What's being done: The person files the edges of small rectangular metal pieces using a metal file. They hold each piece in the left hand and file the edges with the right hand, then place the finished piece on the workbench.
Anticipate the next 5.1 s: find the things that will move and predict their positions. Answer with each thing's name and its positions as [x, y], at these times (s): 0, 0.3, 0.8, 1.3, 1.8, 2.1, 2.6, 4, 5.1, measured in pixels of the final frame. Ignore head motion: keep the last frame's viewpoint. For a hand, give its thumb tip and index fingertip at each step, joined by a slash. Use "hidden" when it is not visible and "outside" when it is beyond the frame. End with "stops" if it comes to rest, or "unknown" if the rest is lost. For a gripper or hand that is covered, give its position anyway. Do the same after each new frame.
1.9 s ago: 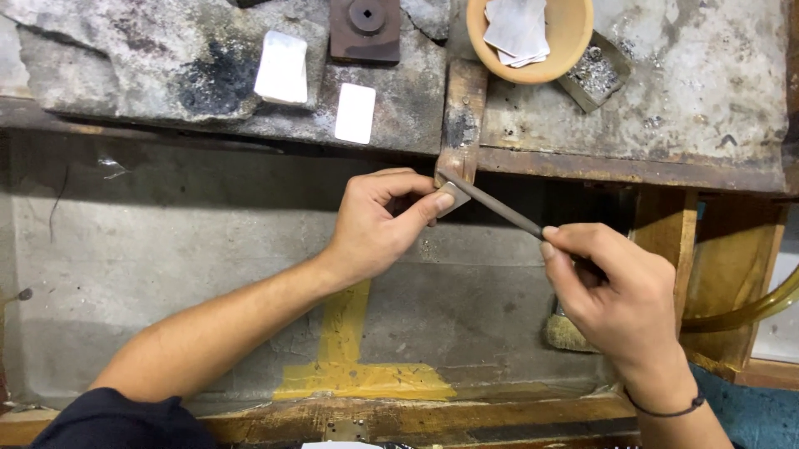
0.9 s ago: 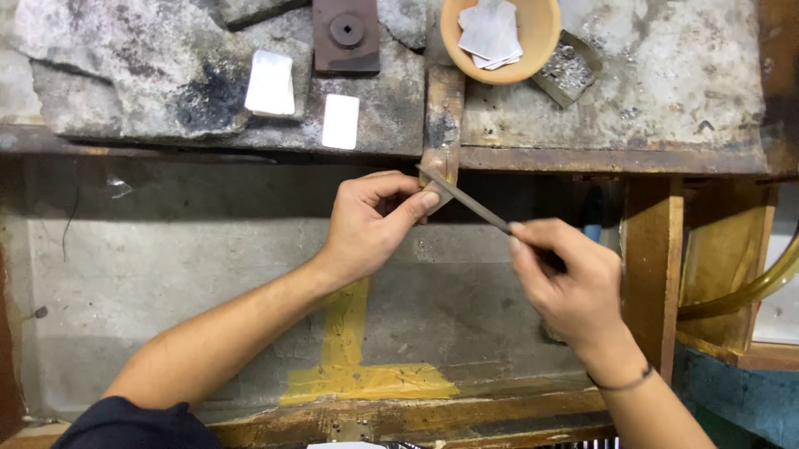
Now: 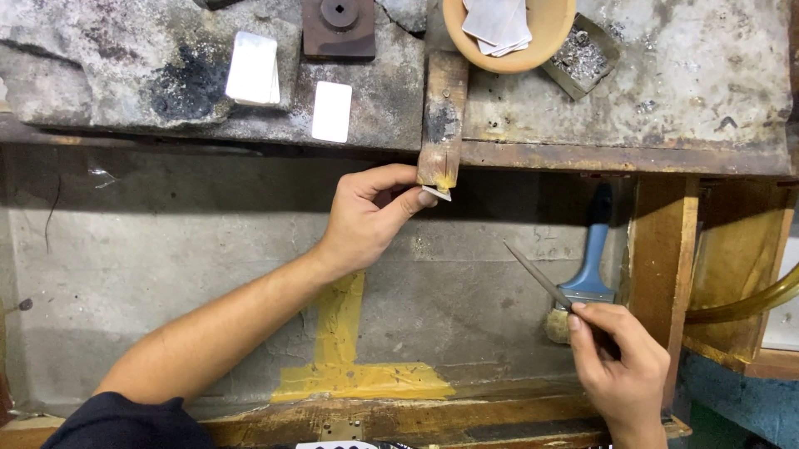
metal hand file: [547, 283] [548, 278] [499, 223] [440, 182] [496, 220] [481, 232] [449, 172] [476, 226] [482, 234]
left hand: [432, 194]/[439, 184] [433, 197]/[442, 199] [436, 199]/[436, 202] [439, 200]/[441, 200] [431, 193]/[429, 199] [440, 192]/[434, 199] [439, 193]/[434, 200] [443, 195]/[430, 208] [440, 190]/[436, 202]
right hand: [575, 318]/[576, 310] [572, 311]/[575, 302] [537, 259]/[532, 246] [497, 206]/[488, 194] [524, 263]/[525, 245] [500, 275]/[498, 263] [494, 194]/[489, 180] [491, 280]/[492, 271] [505, 282]/[498, 261]

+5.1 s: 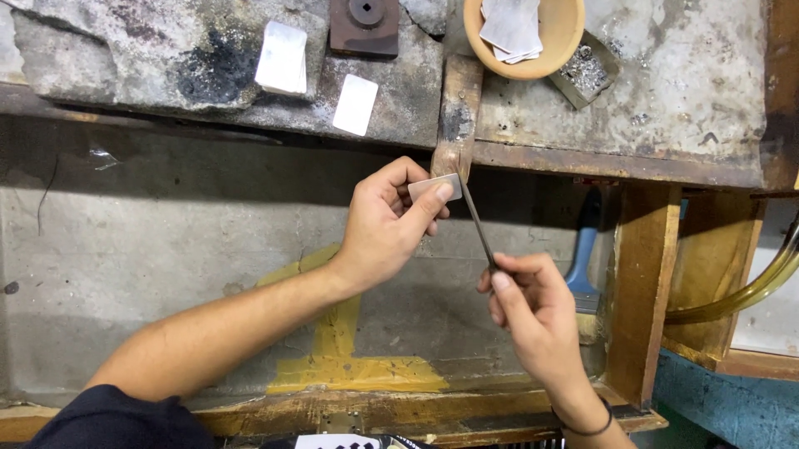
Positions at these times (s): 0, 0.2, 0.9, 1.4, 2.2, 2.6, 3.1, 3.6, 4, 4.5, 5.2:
metal hand file: [481, 232] [462, 178] [510, 169] [563, 159] [559, 161] [482, 229] [477, 196] [488, 191] [442, 176] [445, 175] [549, 233]
small rectangular metal piece: [434, 190] [435, 191] [459, 229] [466, 236] [457, 213] [445, 195] stops
left hand: [446, 187]/[441, 199] [447, 190]/[441, 198] [455, 220]/[474, 185] [465, 226]/[482, 209] [460, 215]/[469, 211] [448, 187]/[449, 184] [455, 189]/[449, 194] [451, 189]/[447, 194] [451, 191]/[448, 196] [451, 189]/[449, 194] [449, 192]/[445, 200]
right hand: [502, 279]/[495, 259] [495, 215]/[488, 196] [454, 239]/[472, 224] [475, 243]/[511, 231] [467, 224]/[505, 220] [502, 275]/[501, 249] [504, 229]/[501, 218] [529, 221]/[523, 206] [493, 201]/[489, 192] [498, 203]/[496, 195] [577, 268]/[577, 250]

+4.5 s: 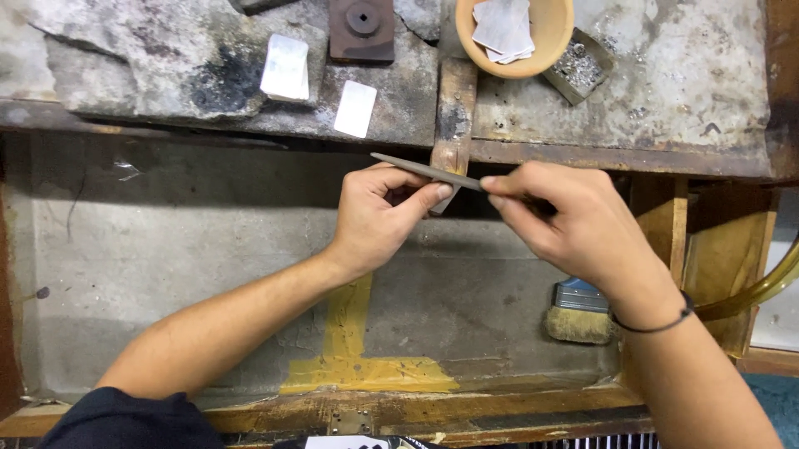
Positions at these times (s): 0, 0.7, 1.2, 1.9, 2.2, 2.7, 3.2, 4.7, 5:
metal hand file: [442, 175] [550, 230] [534, 210] [535, 228] [538, 224] [507, 201] [507, 192] [529, 181] [538, 183]
small rectangular metal piece: [443, 196] [441, 195] [462, 268] [460, 272] [461, 271] [460, 249] [462, 245] [481, 256] [484, 256]
left hand: [448, 188]/[446, 194] [445, 192]/[442, 199] [465, 274]/[470, 257] [461, 284]/[464, 266] [463, 279]/[467, 264] [467, 251]/[466, 242] [451, 225]/[461, 237] [475, 256]/[477, 246] [474, 254]/[473, 246]
right hand: [494, 201]/[492, 193] [579, 264]/[579, 246] [473, 269]/[491, 259] [470, 281]/[482, 270] [469, 283]/[484, 271] [461, 276]/[479, 253] [473, 264]/[479, 244] [504, 249]/[490, 279] [509, 248]/[495, 279]

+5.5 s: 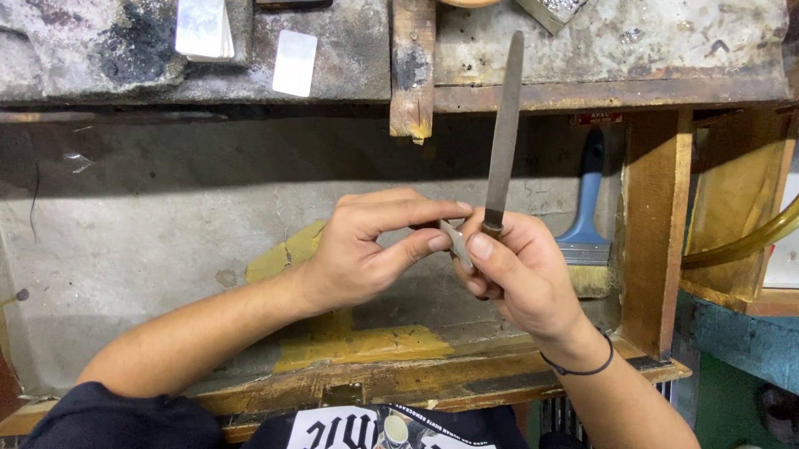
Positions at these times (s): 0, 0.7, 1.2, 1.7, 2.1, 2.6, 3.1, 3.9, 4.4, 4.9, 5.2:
metal hand file: [503, 156] [478, 152] [473, 149] [469, 152] [469, 150] [482, 176] [467, 195] [466, 164] [487, 154] [475, 160] [473, 163]
small rectangular metal piece: [457, 244] [444, 234] [444, 226] [443, 223] [442, 222] [407, 170] [405, 164] [358, 160] [275, 77] [285, 80] [291, 85]
left hand: [450, 230]/[467, 203] [456, 254]/[475, 189] [462, 246]/[462, 201] [460, 244]/[453, 209] [462, 248]/[451, 218] [413, 169]/[422, 171] [411, 159]/[415, 161] [364, 157]/[379, 130] [289, 52]/[283, 67] [302, 113]/[269, 111] [297, 126]/[278, 89]
right hand: [471, 235]/[467, 265] [446, 212]/[460, 251] [458, 213]/[449, 245] [462, 215]/[455, 255] [464, 218]/[463, 253] [502, 221]/[499, 182] [499, 235]/[489, 211] [489, 197]/[482, 158] [507, 199]/[505, 173] [503, 205]/[501, 184] [501, 209]/[501, 187]

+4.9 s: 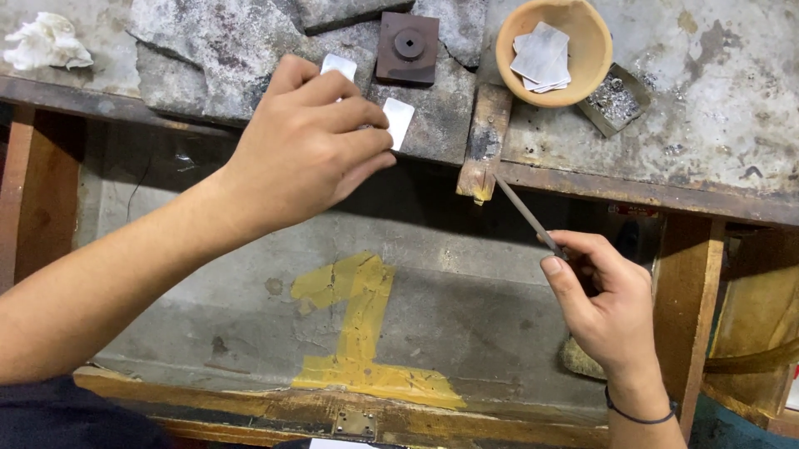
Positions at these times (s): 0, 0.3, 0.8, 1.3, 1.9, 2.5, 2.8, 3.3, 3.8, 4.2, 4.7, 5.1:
metal hand file: [528, 216] [526, 218] [524, 220] [529, 214] [537, 214] [570, 210] [545, 172] [513, 171] [512, 181] [506, 142] [494, 207] [468, 179]
small rectangular metal piece: [396, 123] [395, 127] [388, 128] [389, 124] [381, 103] stops
small rectangular metal piece: [337, 72] hidden hidden hidden [330, 85] [392, 110] [482, 225] [457, 206] [457, 205] [453, 189] [453, 176] [448, 176]
left hand: [400, 150]/[377, 144] [389, 159]/[383, 128] [390, 153]/[380, 143] [383, 155]/[384, 136] [318, 114]/[316, 90] [395, 149]/[398, 87] [477, 242]/[493, 199] [456, 209]/[462, 205] [453, 204]/[464, 194] [450, 188]/[453, 183] [451, 174]/[457, 179] [450, 173]/[456, 183]
right hand: [549, 260]/[548, 241] [547, 263]/[547, 244] [544, 261]/[546, 241] [547, 258]/[550, 238] [552, 258]/[556, 239] [555, 261]/[545, 238] [490, 240]/[487, 240] [465, 225]/[471, 223] [455, 227]/[466, 223] [472, 194]/[478, 203] [521, 248]/[516, 235] [493, 215]/[491, 205]

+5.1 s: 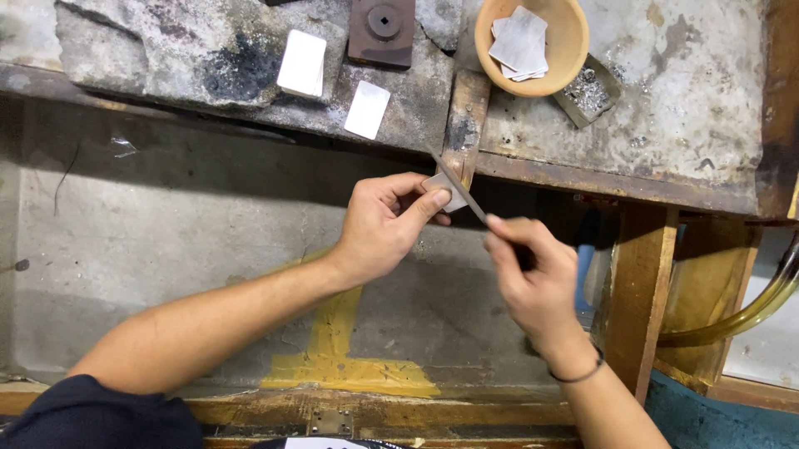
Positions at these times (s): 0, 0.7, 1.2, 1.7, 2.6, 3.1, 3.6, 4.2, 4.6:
metal hand file: [463, 193] [483, 218] [495, 235] [486, 220] [487, 213] [473, 195] [458, 177] [449, 167] [443, 170]
right hand: [489, 231]/[487, 222] [505, 262]/[501, 253] [517, 273]/[512, 268] [510, 257]/[506, 255] [509, 252]/[507, 243] [500, 231]/[497, 225] [486, 213]/[480, 207] [484, 221]/[482, 212] [477, 211]/[473, 205]

